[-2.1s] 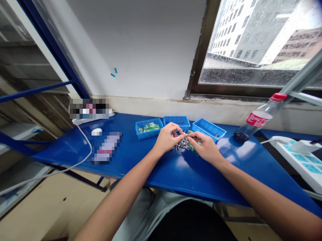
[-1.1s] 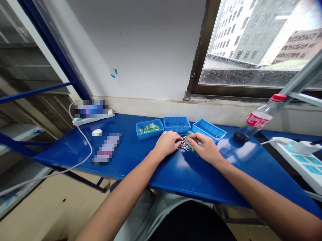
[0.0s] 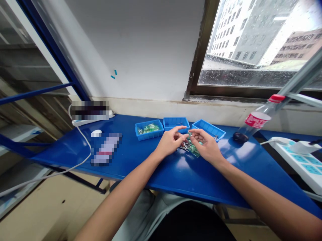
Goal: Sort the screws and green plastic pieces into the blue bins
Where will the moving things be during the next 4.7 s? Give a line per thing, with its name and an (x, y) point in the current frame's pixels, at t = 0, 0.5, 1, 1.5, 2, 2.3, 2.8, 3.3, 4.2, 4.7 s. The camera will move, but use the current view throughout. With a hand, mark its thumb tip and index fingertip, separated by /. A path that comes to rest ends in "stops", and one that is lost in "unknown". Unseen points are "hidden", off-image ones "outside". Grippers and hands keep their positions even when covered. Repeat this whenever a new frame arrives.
silver screw: (189, 135) (187, 137) (188, 139) (189, 135) (187, 135) (189, 135) (190, 135) (178, 123) hidden hidden
left hand: (189, 137)/(188, 129) (186, 140)/(188, 130) (187, 141)/(189, 128) (189, 137)/(190, 136) (189, 136)/(185, 136) (190, 137)/(191, 136) (191, 137)/(191, 136) (181, 127)/(179, 126) (181, 143)/(184, 140) (181, 142)/(184, 137)
right hand: (190, 138)/(190, 132) (188, 140)/(187, 139) (189, 139)/(189, 141) (188, 139)/(187, 139) (188, 140)/(186, 139) (189, 139)/(186, 139) (189, 139)/(189, 139) (187, 140)/(186, 140) stops

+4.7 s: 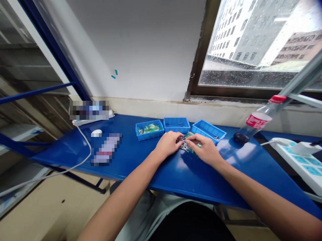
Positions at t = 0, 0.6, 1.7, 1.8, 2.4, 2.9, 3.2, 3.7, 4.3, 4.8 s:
left hand: (182, 142)/(185, 138) (183, 135)/(185, 131) (186, 136)/(189, 134) (186, 137)/(189, 135) (192, 141)/(193, 137) (186, 141)/(189, 127) (187, 144)/(192, 132) (188, 145)/(193, 130) (189, 138)/(191, 133) (190, 137)/(185, 138)
right hand: (187, 141)/(186, 142) (188, 139)/(188, 137) (188, 140)/(188, 139) (189, 140)/(189, 139) (190, 139)/(192, 138) (189, 140)/(189, 140) (188, 141)/(189, 142) (190, 142)/(190, 142) (189, 140)/(186, 141) (189, 140)/(186, 140)

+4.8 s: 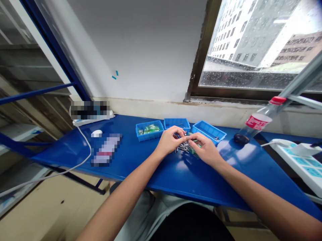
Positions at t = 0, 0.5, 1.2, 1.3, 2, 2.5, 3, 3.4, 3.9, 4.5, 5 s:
silver screw: (187, 136) (191, 134) (190, 129) hidden hidden hidden hidden hidden hidden hidden hidden
left hand: (190, 138)/(185, 139) (190, 137)/(194, 137) (182, 139)/(183, 137) (178, 136)/(180, 134) (168, 130)/(173, 129) (166, 131)/(172, 130) (167, 131)/(173, 127) (171, 136)/(177, 135) (172, 137)/(177, 136) (181, 142)/(187, 138) (182, 139)/(180, 137)
right hand: (189, 141)/(186, 141) (190, 139)/(188, 140) (190, 129)/(189, 136) (192, 131)/(191, 136) (201, 133)/(196, 132) (199, 135)/(197, 134) (198, 134)/(196, 133) (180, 148)/(174, 144) (181, 148)/(175, 146) (185, 142)/(184, 142) (186, 142)/(186, 140)

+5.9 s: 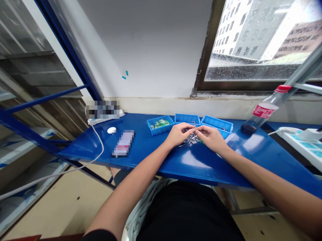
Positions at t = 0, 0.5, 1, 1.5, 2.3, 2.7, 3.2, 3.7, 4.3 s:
silver screw: (195, 129) (194, 129) (195, 127) (197, 121) hidden hidden hidden hidden hidden
left hand: (195, 131)/(195, 129) (196, 130)/(192, 129) (195, 130)/(195, 128) (189, 131)/(193, 130) (186, 130)/(190, 130) (192, 133)/(194, 130) (192, 131)/(194, 127) (194, 132)/(196, 130) (192, 135)/(189, 128)
right hand: (195, 132)/(194, 132) (193, 134)/(193, 132) (194, 131)/(192, 132) (196, 124)/(197, 127) (193, 138)/(188, 138) (195, 131)/(196, 130) (194, 133)/(194, 129) (194, 132)/(195, 131) (192, 133)/(191, 131)

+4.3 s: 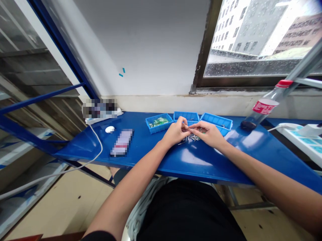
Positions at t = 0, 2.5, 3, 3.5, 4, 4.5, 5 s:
left hand: (191, 133)/(188, 126) (173, 112)/(171, 85) (186, 121)/(188, 120) (190, 129)/(194, 125) (190, 127)/(191, 125) (191, 129)/(185, 127) (192, 128)/(191, 128)
right hand: (191, 130)/(190, 129) (186, 147)/(178, 144) (188, 142)/(183, 142) (193, 128)/(192, 124) (191, 129)/(191, 129) stops

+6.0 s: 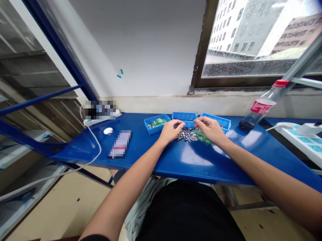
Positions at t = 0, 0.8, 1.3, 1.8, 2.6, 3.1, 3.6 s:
silver screw: hidden hidden hidden (190, 130) (189, 130) (191, 128) (194, 124)
left hand: (184, 124)/(184, 125) (186, 127)/(186, 129) (176, 121)/(181, 124) (190, 165)/(193, 171) (136, 178)/(134, 175) (184, 149)/(187, 148) (195, 124)/(196, 124)
right hand: (194, 121)/(194, 124) (189, 138)/(185, 138) (190, 136)/(184, 133) (191, 133)/(191, 132) (190, 133)/(190, 133) (189, 130)/(192, 129) (195, 126)/(197, 125)

